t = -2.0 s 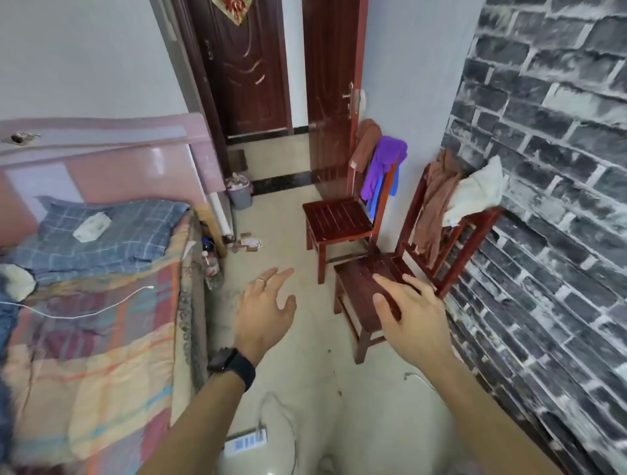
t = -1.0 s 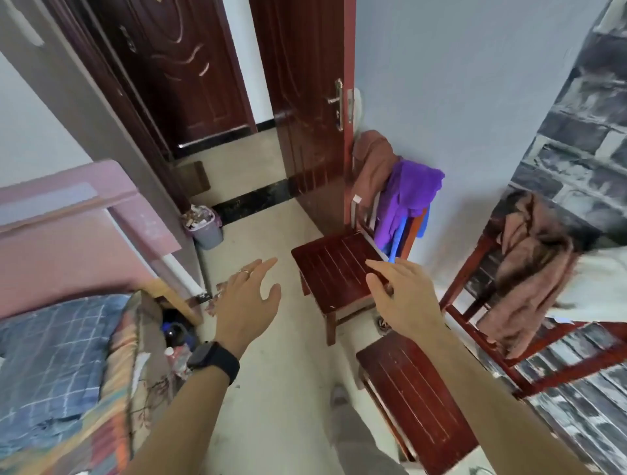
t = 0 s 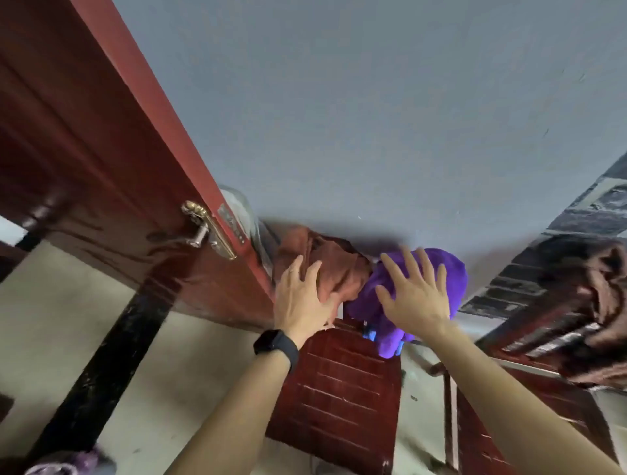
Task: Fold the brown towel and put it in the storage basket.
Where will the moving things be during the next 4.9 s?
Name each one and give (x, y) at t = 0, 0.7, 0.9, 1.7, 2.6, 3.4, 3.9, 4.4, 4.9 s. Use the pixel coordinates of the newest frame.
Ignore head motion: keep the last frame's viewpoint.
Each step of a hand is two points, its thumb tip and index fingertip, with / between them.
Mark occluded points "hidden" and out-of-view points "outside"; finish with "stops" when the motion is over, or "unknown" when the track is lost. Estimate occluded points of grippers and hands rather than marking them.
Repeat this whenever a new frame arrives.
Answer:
brown towel with white tag: (328, 266) (318, 257) (306, 265) (426, 448) (373, 473) (363, 459) (350, 429) (345, 417) (313, 441)
left hand: (333, 292)/(316, 260) (286, 200)/(293, 194) (290, 191)/(305, 183) (389, 446)/(400, 443) (344, 451)/(340, 448) (287, 441)/(294, 385) (260, 381)/(277, 371) (241, 394)/(243, 361) (227, 436)/(231, 400)
right hand: (380, 285)/(386, 254) (380, 297)/(387, 253) (352, 264)/(397, 205) outside/(533, 422) outside outside outside/(484, 474) outside/(485, 454) outside

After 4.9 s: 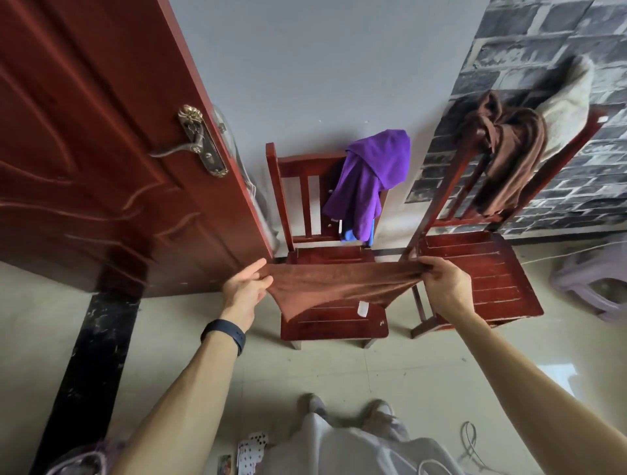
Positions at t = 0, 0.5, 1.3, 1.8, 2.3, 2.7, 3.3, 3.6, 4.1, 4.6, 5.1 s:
brown towel with white tag: (333, 284) (333, 322) (334, 285) (333, 286) (334, 285) (332, 284) (332, 288) (333, 289) (333, 287) stops
left hand: (273, 282)/(266, 262) (268, 296)/(268, 300) (290, 249)/(291, 253) (296, 302)/(291, 300) (294, 312)/(290, 317) (285, 315)/(284, 318) (288, 327)/(286, 331) (289, 333)/(291, 336) (290, 330)/(288, 330) (278, 281)/(278, 274) (274, 268)/(271, 265)
right hand: (428, 274)/(419, 260) (412, 308)/(405, 301) (373, 255)/(376, 250) (370, 301)/(374, 298) (373, 318)/(378, 322) (376, 323)/(375, 321) (373, 334)/(373, 337) (373, 334)/(376, 334) (383, 334)/(382, 332) (404, 284)/(405, 280) (407, 266)/(406, 260)

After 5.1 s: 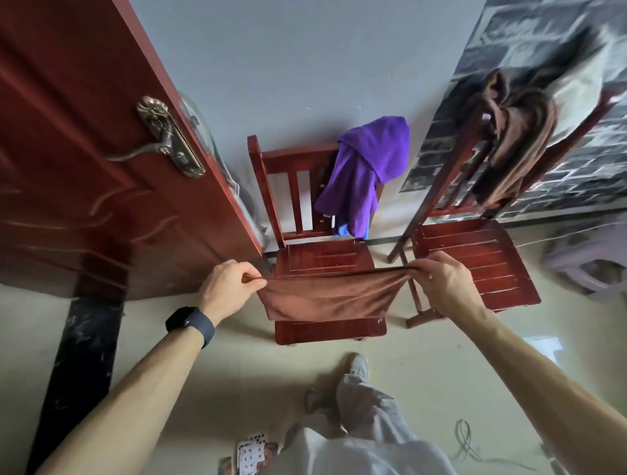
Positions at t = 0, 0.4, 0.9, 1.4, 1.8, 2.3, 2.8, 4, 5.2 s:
brown towel with white tag: (331, 296) (323, 273) (329, 314) (328, 264) (321, 279) (324, 299) (326, 293) (327, 294) (335, 293)
left hand: (264, 282)/(261, 280) (241, 273)/(233, 270) (254, 309)/(255, 305) (261, 266)/(260, 263) (271, 317)/(272, 314) (285, 332)/(282, 330) (284, 277)/(281, 279) (282, 274)/(278, 276) (331, 286)/(343, 270)
right hand: (411, 274)/(410, 267) (405, 259)/(410, 258) (412, 314)/(410, 300) (396, 254)/(398, 252) (393, 306)/(393, 305) (382, 330)/(383, 329) (368, 269)/(370, 271) (366, 266)/(370, 270) (344, 327)/(353, 319)

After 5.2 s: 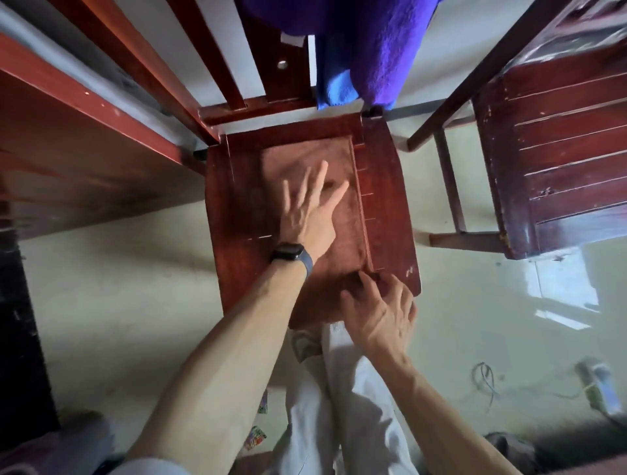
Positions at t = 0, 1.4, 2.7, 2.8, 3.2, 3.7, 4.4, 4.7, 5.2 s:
brown towel with white tag: (328, 230) (317, 257) (324, 218) (323, 218) (322, 222) (323, 223) (575, 294) hidden hidden
left hand: (318, 216)/(342, 182) (281, 316)/(280, 308) (301, 208)/(287, 186) (315, 227)/(307, 194) (305, 221)/(292, 191) (289, 215)/(281, 216) (410, 200)/(403, 142) unknown
right hand: (347, 295)/(363, 275) (371, 320)/(375, 300) (358, 201)/(369, 208) (335, 221)/(338, 205) (347, 208)/(363, 182) (351, 219)/(362, 212) outside unknown

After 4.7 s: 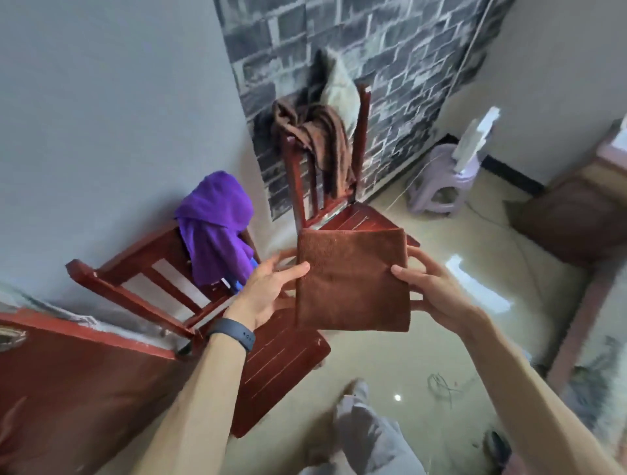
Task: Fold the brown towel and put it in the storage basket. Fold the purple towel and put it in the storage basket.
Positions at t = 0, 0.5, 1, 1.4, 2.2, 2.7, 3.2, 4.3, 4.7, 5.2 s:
brown towel with white tag: (353, 280) (554, 212) outside outside outside outside outside outside outside hidden
left hand: (309, 267)/(306, 253) (510, 183)/(508, 172) outside/(626, 104) outside outside outside outside outside (580, 92)/(568, 93) (565, 137)/(545, 136)
right hand: (392, 271)/(390, 253) (605, 222)/(612, 203) outside outside outside outside outside outside (620, 76)/(607, 81) (568, 103)/(552, 111)

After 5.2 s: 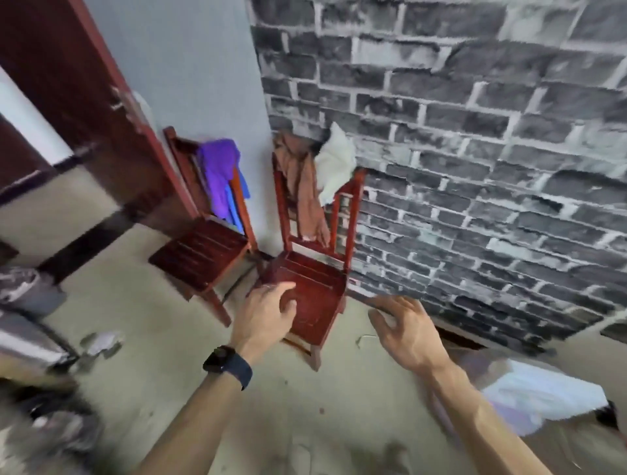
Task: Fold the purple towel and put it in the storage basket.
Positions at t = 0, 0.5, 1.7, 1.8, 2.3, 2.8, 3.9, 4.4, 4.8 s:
purple towel: (218, 172) (218, 172) (218, 172) (218, 172) (225, 163) (185, 116) (135, 146) (140, 130) (149, 133)
left hand: (294, 300)/(294, 283) (162, 254)/(159, 242) (133, 172)/(140, 167) (147, 165)/(153, 158) (196, 148)/(201, 136) (184, 133)/(193, 118) (123, 95)/(130, 104) (113, 91)/(129, 90) (143, 138)/(147, 138)
right hand: (372, 311)/(367, 306) (225, 230)/(221, 230) (182, 163)/(189, 160) (194, 157)/(209, 154) (228, 137)/(234, 139) (185, 77)/(185, 74) (113, 114)/(137, 112) (134, 101)/(138, 110) (130, 69)/(127, 72)

